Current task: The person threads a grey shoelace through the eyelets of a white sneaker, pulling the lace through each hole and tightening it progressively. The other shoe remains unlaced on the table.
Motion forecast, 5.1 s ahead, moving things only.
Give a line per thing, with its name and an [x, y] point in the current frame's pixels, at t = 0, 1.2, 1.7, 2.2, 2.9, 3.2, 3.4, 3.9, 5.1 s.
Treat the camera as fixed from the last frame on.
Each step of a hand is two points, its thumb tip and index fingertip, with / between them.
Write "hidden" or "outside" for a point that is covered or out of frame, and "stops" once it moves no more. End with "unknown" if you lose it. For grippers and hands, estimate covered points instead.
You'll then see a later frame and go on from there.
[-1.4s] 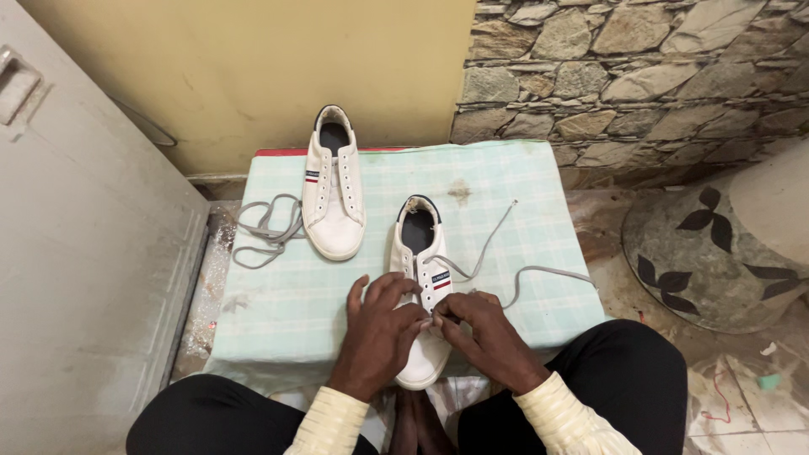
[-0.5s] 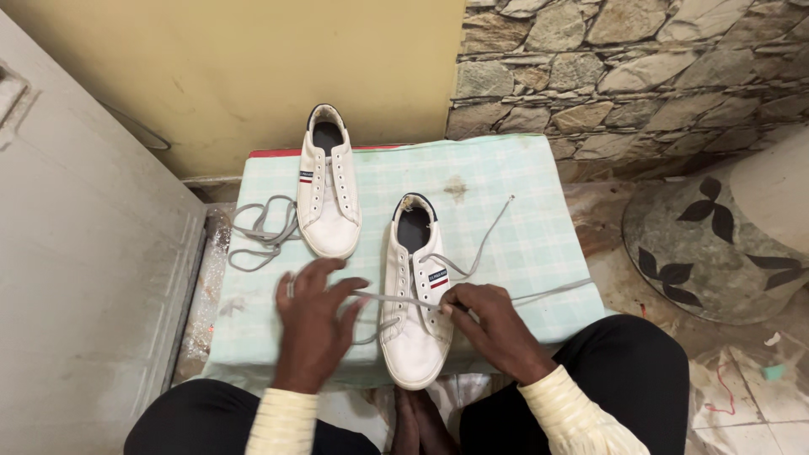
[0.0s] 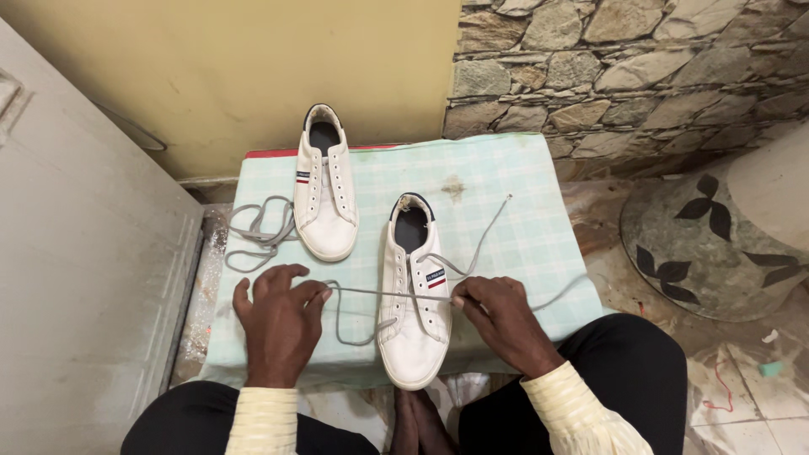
grey shoelace: [386, 293] [401, 303] [403, 301] [414, 318] [434, 342] [442, 337] [445, 349] [435, 359] [418, 372]
left hand: [330, 293]/[330, 291] [357, 310]/[359, 306] [344, 309]/[344, 303] [361, 343]/[358, 343] [412, 262]/[405, 241] [428, 257]/[412, 253] [425, 253]/[409, 257] [418, 249]/[403, 255] [430, 333]/[426, 318]
right hand: [455, 304]/[460, 303] [452, 309]/[452, 303] [475, 301]/[469, 300] [484, 297]/[484, 293] [473, 296]/[475, 287] [476, 294]/[482, 273] [475, 295]/[478, 285] [468, 309]/[464, 297] [453, 329]/[455, 317]

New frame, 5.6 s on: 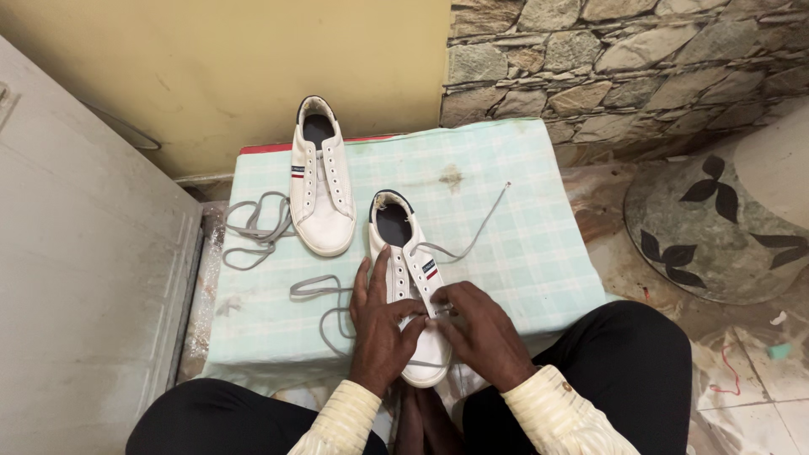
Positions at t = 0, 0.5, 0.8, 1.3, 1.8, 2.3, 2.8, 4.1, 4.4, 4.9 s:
grey shoelace: [417, 363] [404, 297] [361, 283] [419, 315] [364, 281] [320, 289] [366, 281] [385, 293] [386, 290] [373, 292]
left hand: [429, 324]/[427, 315] [385, 296]/[381, 291] [293, 260]/[284, 254] [426, 319]/[421, 311] [304, 267]/[297, 264] [418, 312]/[415, 302] [307, 270]/[300, 267] [359, 284]/[354, 280] [357, 277]/[352, 274] [326, 275]/[321, 276]

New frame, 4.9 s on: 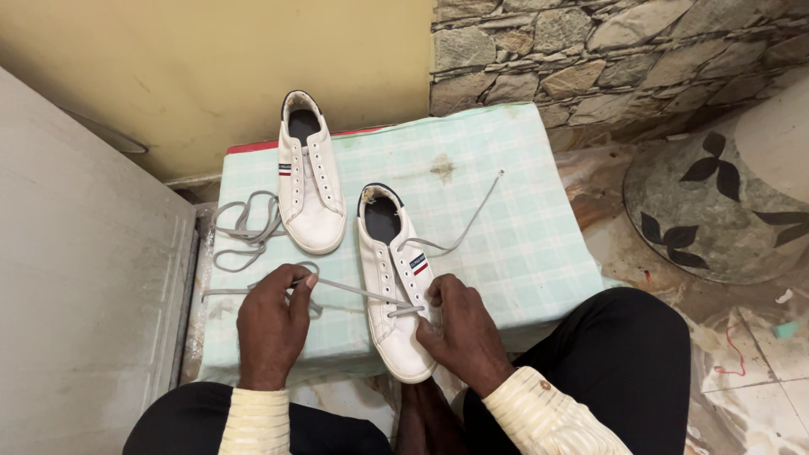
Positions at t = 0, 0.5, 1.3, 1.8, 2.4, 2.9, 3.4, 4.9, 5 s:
grey shoelace: [360, 292] [358, 303] [369, 308] [389, 324] [391, 315] [389, 325] [424, 264] [443, 262] [444, 263]
left hand: [312, 277]/[307, 277] [324, 298]/[318, 309] [324, 320]/[323, 322] [376, 329]/[373, 326] [364, 325]/[363, 327] [373, 328]/[374, 326] [380, 330]/[379, 329] [393, 328]/[387, 330] [387, 313]/[387, 308]
right hand: [417, 325]/[433, 295] [432, 320]/[447, 292] [434, 295]/[435, 287] [408, 321]/[408, 314] [418, 310]/[417, 302] [406, 322]/[402, 313] [398, 335]/[391, 323] [413, 323]/[413, 316] [428, 310]/[426, 302]

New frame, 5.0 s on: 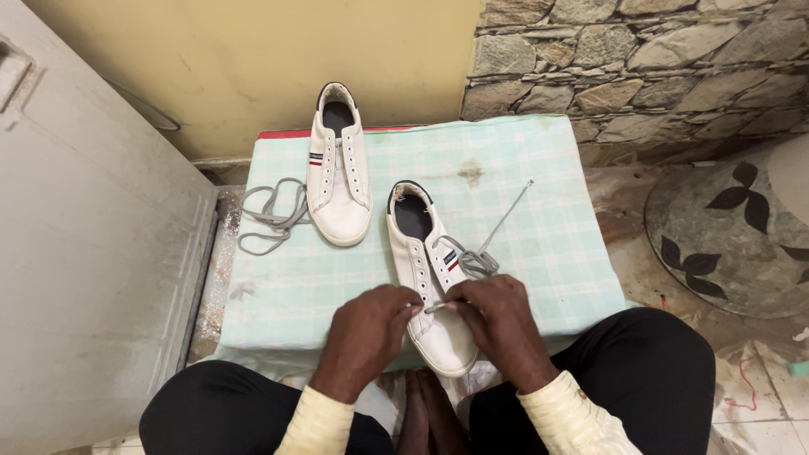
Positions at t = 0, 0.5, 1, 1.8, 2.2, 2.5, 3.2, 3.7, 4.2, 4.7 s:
grey shoelace: [475, 263] [472, 261] [467, 259] [474, 259] [474, 260] [478, 261] [479, 263] [400, 289] [341, 295] [398, 289]
left hand: [416, 307]/[415, 303] [414, 298]/[427, 289] [414, 300]/[428, 287] [413, 301]/[419, 289] [414, 296]/[426, 275] [415, 303]/[428, 278] [416, 305]/[408, 287] [369, 276]/[370, 281] [201, 250]/[203, 250] [378, 276]/[379, 281]
right hand: [455, 309]/[453, 300] [452, 298]/[456, 292] [448, 299]/[449, 290] [435, 295]/[436, 293] [435, 294]/[436, 292] [436, 293]/[442, 287] [433, 292]/[429, 280] [419, 309]/[424, 280] [415, 313]/[421, 277] [416, 315]/[422, 278]

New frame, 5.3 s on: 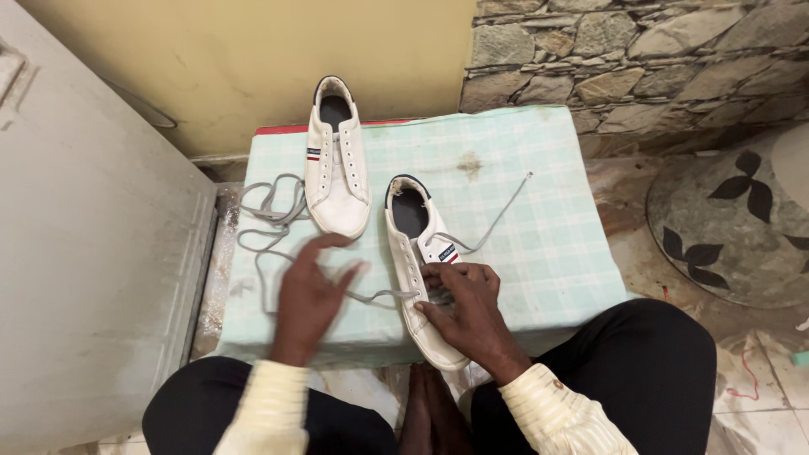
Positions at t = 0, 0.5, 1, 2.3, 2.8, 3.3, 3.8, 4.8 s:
grey shoelace: [364, 298] [367, 274] [369, 287] [407, 295] [336, 299] [472, 315] [501, 276] [437, 295]
left hand: [361, 271]/[346, 243] [322, 257]/[325, 265] [342, 276]/[328, 256] [399, 293]/[393, 300] [441, 315]/[429, 320] [470, 362]/[466, 365] [419, 292]/[421, 283] [427, 292]/[428, 292]
right hand: [418, 311]/[423, 272] [417, 311]/[424, 273] [419, 311]/[425, 272] [450, 306]/[455, 293] [429, 317]/[431, 308] [467, 291]/[461, 291] [589, 229]/[568, 239] [435, 297]/[432, 279]

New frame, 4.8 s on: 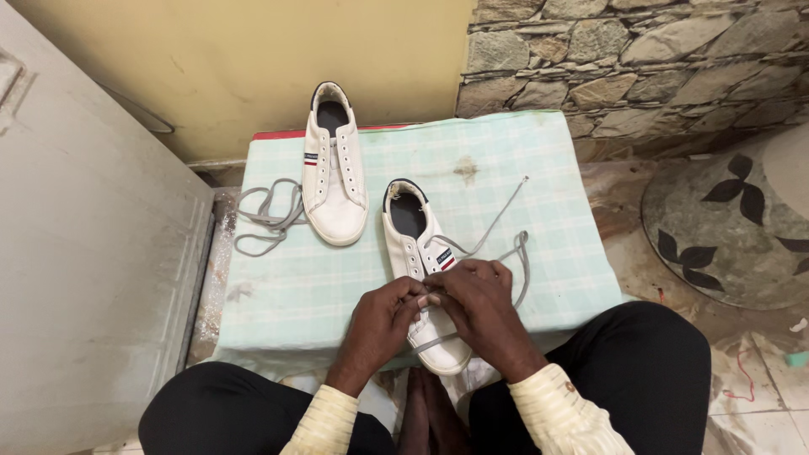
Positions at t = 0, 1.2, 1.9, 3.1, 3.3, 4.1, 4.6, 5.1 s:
grey shoelace: [434, 300] [435, 292] [416, 282] [403, 278] [403, 275] [403, 280] [420, 280] [471, 328]
left hand: [424, 296]/[425, 296] [412, 295]/[406, 291] [372, 282]/[368, 276] [344, 282]/[344, 278] [383, 294]/[373, 262] [343, 279]/[342, 273] [357, 295]/[355, 297] [428, 381]/[430, 373]
right hand: [432, 301]/[429, 283] [466, 293]/[465, 286] [466, 288]/[469, 283] [474, 285]/[474, 286] [465, 289]/[463, 289] [479, 289]/[472, 283] [491, 275]/[489, 268] [498, 267]/[501, 261]

